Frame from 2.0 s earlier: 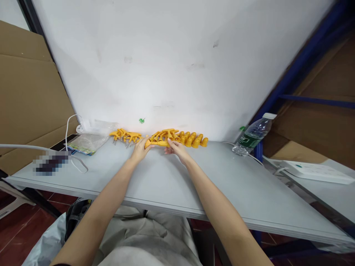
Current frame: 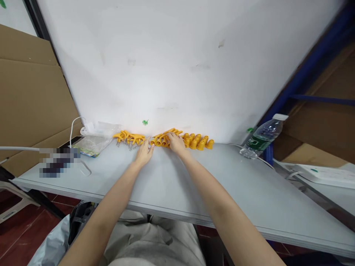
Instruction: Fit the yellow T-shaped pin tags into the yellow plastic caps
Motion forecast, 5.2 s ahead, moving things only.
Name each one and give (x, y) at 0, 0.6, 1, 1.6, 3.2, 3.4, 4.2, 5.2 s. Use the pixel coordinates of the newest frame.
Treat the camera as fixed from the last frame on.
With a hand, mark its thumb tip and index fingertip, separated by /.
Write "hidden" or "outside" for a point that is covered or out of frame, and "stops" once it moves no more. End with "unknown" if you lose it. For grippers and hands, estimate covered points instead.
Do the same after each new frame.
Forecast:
yellow plastic cap: hidden hidden hidden (197, 144) (188, 149) (184, 150) (164, 152) (170, 146)
yellow T-shaped pin tag: hidden hidden hidden hidden (140, 138) (138, 138) (148, 149) (148, 148)
left hand: (154, 144)/(152, 137) (154, 145)/(154, 139) (154, 146)/(154, 139) (155, 149)/(156, 144) (139, 138)/(141, 136) (135, 133)/(139, 132) (145, 143)/(148, 142) (142, 140)/(146, 141)
right hand: (171, 140)/(165, 134) (172, 134)/(172, 128) (196, 138)/(195, 133) (196, 147)/(193, 143) (183, 152)/(188, 152) unknown

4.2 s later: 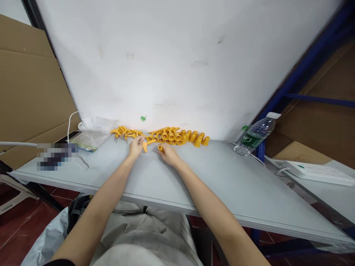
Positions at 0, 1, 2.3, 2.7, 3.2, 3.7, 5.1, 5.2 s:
yellow plastic cap: (161, 148) (167, 142) (164, 144) stops
left hand: (143, 138)/(146, 138) (140, 135)/(144, 137) (147, 146)/(149, 138) (146, 146)/(147, 142) (145, 145)/(147, 141) (146, 145)/(148, 141) stops
right hand: (159, 151)/(158, 149) (166, 144)/(164, 139) (162, 146)/(163, 140) (163, 145)/(162, 135) (164, 141)/(163, 146) (164, 143)/(163, 142) stops

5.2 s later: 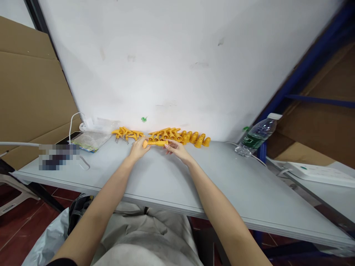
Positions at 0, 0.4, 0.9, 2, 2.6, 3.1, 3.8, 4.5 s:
yellow plastic cap: (163, 143) (163, 143) (162, 143) (164, 133) hidden hidden hidden hidden
yellow T-shaped pin tag: (148, 143) (148, 144) (148, 143) (156, 132) hidden hidden hidden hidden
yellow plastic cap: hidden hidden hidden hidden (196, 138) (190, 142) (181, 149) (181, 149)
left hand: (149, 146)/(150, 141) (149, 146)/(149, 141) (151, 146)/(150, 140) (150, 149)/(153, 141) (151, 150)/(154, 143) (151, 151)/(154, 144) (151, 151)/(154, 149) (139, 140)/(141, 138)
right hand: (163, 145)/(163, 140) (163, 144)/(163, 141) (165, 138)/(168, 146) (159, 140)/(158, 134) (194, 135)/(196, 127) unknown

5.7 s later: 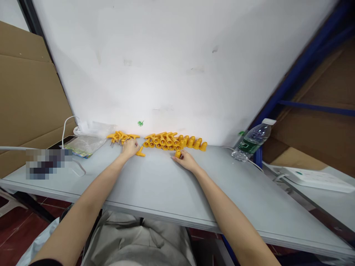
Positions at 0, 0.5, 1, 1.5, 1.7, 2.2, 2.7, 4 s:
yellow plastic cap: (178, 154) (174, 154) (161, 151) (163, 149) (162, 149) (164, 148) (159, 149) (161, 147)
yellow T-shaped pin tag: (140, 152) (138, 152) (136, 149) (140, 145) (142, 146) (141, 146) (145, 149) (146, 148)
left hand: (138, 145)/(137, 147) (138, 153)/(135, 151) (135, 151)/(134, 148) (139, 146)/(141, 141) (140, 148)/(143, 142) (139, 148)/(141, 143) (144, 152)/(146, 146) (144, 149)/(147, 143)
right hand: (172, 157)/(177, 157) (167, 157)/(174, 157) (158, 155)/(159, 152) (162, 152)/(162, 147) (162, 152)/(161, 147) (163, 151)/(163, 146) (163, 152)/(158, 145) (166, 140)/(162, 154)

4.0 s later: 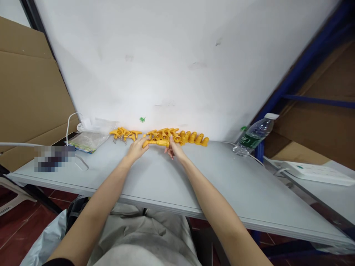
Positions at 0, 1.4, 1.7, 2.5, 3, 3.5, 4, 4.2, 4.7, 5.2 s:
yellow plastic cap: (163, 143) (160, 142) (160, 142) (160, 143) (160, 142) (169, 126) (166, 131) (165, 131) hidden hidden
yellow T-shaped pin tag: (148, 143) (146, 143) (146, 143) (146, 143) (146, 143) (161, 122) (159, 131) (158, 131) hidden hidden
left hand: (147, 145)/(149, 139) (148, 146)/(148, 139) (148, 146)/(148, 140) (148, 145)/(148, 139) (148, 145)/(147, 139) (146, 144)/(144, 133) (146, 146)/(149, 139) (146, 147)/(149, 140) (146, 147)/(149, 141) (147, 147)/(150, 143)
right hand: (168, 135)/(165, 149) (163, 142)/(162, 141) (163, 140)/(162, 143) (163, 141)/(163, 144) (161, 137)/(164, 144) (165, 128)/(168, 125) (161, 136)/(160, 131) (160, 137)/(158, 131) (162, 134)/(162, 128) (196, 142)/(195, 140)

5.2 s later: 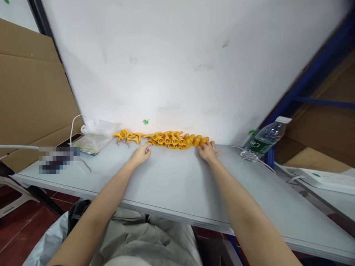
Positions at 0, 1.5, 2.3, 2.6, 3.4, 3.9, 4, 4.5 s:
yellow plastic cap: hidden (205, 144) (198, 145) (189, 147) (189, 147) stops
left hand: (150, 151)/(153, 146) (150, 151)/(153, 148) (151, 155)/(153, 156) (153, 157)/(155, 158) (141, 144)/(142, 139) (142, 142)/(143, 141) (144, 139)/(143, 139) (137, 127)/(137, 133)
right hand: (200, 146)/(200, 143) (200, 150)/(200, 147) (194, 154)/(191, 151) (188, 154)/(184, 151) (188, 155)/(184, 152) (186, 155)/(182, 151) (187, 155)/(182, 151) (183, 151)/(181, 150)

